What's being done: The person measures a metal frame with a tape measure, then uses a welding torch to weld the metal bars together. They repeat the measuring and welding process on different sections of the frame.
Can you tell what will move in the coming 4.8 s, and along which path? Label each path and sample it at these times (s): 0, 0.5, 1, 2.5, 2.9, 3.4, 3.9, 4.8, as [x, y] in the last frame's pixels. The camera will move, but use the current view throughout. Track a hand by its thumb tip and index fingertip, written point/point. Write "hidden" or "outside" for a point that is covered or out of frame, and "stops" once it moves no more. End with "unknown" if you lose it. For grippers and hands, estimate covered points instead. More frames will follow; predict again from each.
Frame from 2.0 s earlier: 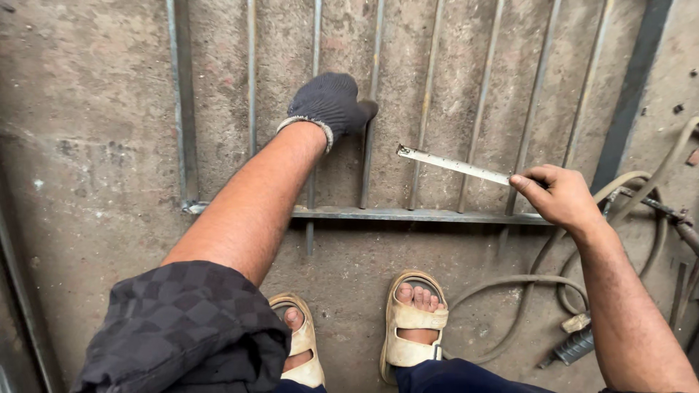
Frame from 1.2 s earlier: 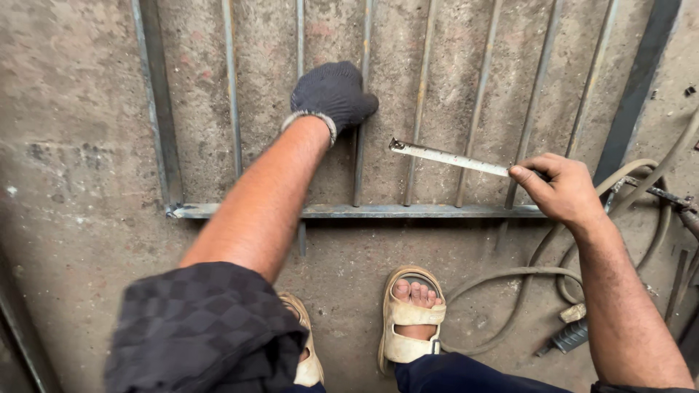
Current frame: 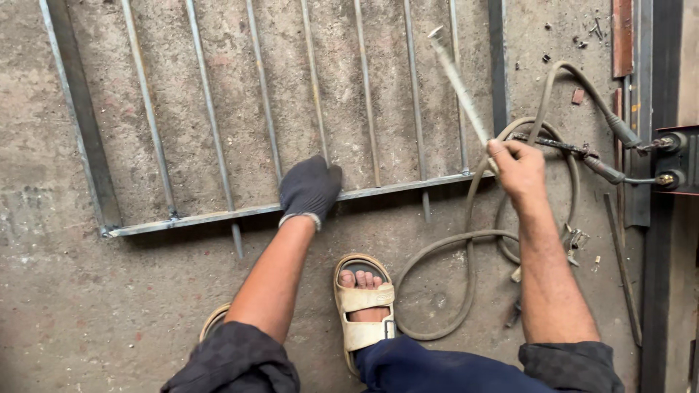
tape measure: [470, 109] [407, 103] [360, 158] [379, 174] [358, 187] [359, 190] [355, 192] [422, 185]
left hand: [338, 166]/[323, 174] [335, 168]/[322, 174] [257, 61]/[256, 65] [326, 102]/[316, 104] [330, 98]/[314, 101] stops
right hand: [492, 143]/[490, 150] [445, 123]/[450, 126] [399, 151]/[409, 146] [429, 161]/[439, 157] [412, 170]/[422, 167] [410, 176]/[419, 171] [402, 177]/[413, 172] [448, 176]/[461, 173]

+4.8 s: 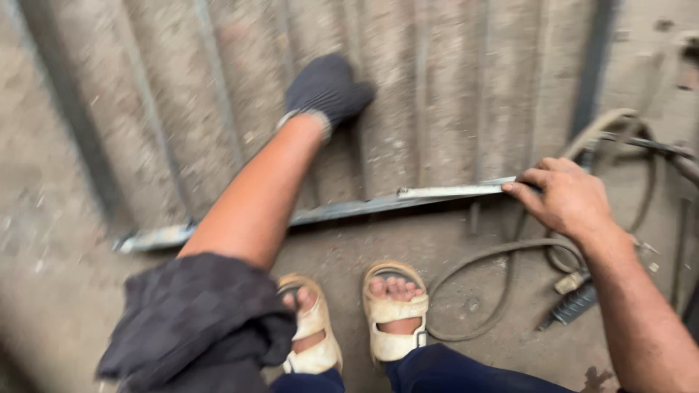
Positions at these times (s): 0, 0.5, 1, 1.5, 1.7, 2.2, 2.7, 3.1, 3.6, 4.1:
tape measure: [470, 191] [536, 193] [473, 163] [468, 167] [466, 181] [518, 161] [492, 174] [348, 149] [319, 184] [324, 237]
left hand: [369, 85]/[344, 80] [361, 86]/[336, 94] outside/[222, 20] outside outside outside outside [362, 145]/[349, 150] [384, 121]/[401, 122] [360, 132]/[354, 122]
right hand: [504, 188]/[519, 181] [523, 191]/[521, 180] [454, 158]/[475, 146] [446, 157]/[467, 153] [446, 172]/[465, 168] [494, 137]/[523, 158] [513, 158]/[498, 164] [366, 129]/[360, 151] [278, 187]/[271, 179] [308, 235]/[299, 222]

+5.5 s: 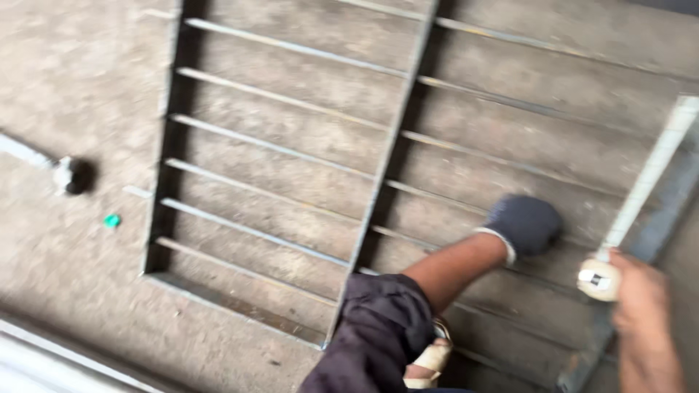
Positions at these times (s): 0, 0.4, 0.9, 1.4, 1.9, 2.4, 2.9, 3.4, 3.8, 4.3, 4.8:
tape measure: [631, 213] [597, 267] [574, 266] [583, 229] [592, 221] [590, 249] [576, 245] [574, 245] [571, 246] [573, 248] [631, 288]
left hand: [548, 236]/[546, 235] [547, 235]/[538, 236] [556, 237]/[537, 229] [559, 239]/[541, 229] [557, 239]/[540, 229] [558, 239]/[538, 230] [558, 240]/[536, 232] [559, 241]/[541, 231] [557, 239]/[535, 232] [560, 239]/[539, 224] [557, 239]/[534, 227]
right hand: [613, 251]/[603, 251] [590, 304]/[577, 301] [554, 314]/[539, 321] [567, 282]/[552, 290] [574, 276]/[559, 286] [564, 317]/[555, 325] [553, 316]/[545, 328] [553, 312]/[546, 322] [551, 315]/[542, 323] [553, 313]/[544, 323] [600, 328]/[583, 326]

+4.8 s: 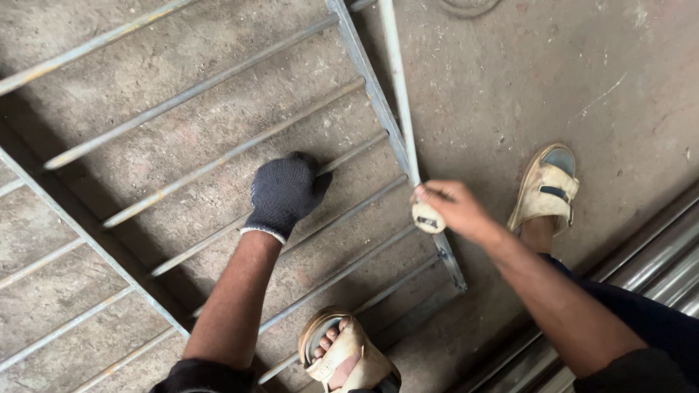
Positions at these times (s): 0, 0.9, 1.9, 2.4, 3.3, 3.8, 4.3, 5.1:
tape measure: [411, 147] [374, 151] [365, 144] [381, 162] [370, 173] stops
right hand: [420, 196]/[413, 202] [401, 216]/[405, 225] [389, 182]/[393, 194] [406, 230]/[414, 242] [402, 240]/[409, 250] stops

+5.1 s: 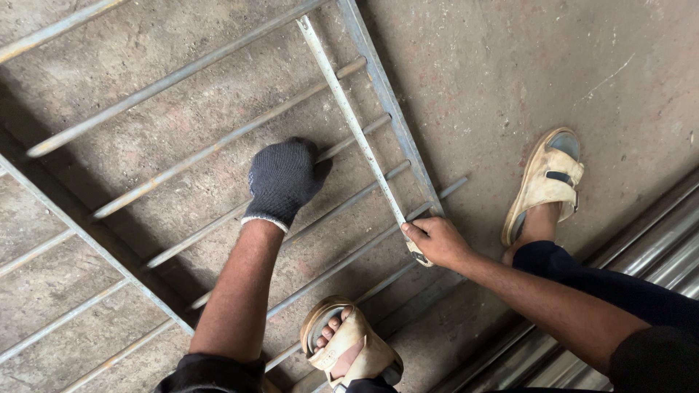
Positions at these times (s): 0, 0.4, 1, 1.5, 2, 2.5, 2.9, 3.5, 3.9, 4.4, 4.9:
tape measure: [370, 159] [370, 160] [371, 160] [371, 160] [411, 167] [418, 230] [416, 229] [407, 234] stops
right hand: [405, 227]/[412, 240] [404, 227]/[411, 239] [404, 227]/[411, 241] [404, 226]/[411, 239] [429, 249]/[434, 257] [460, 294]/[470, 312] [456, 294]/[463, 312] [449, 297]/[456, 311] stops

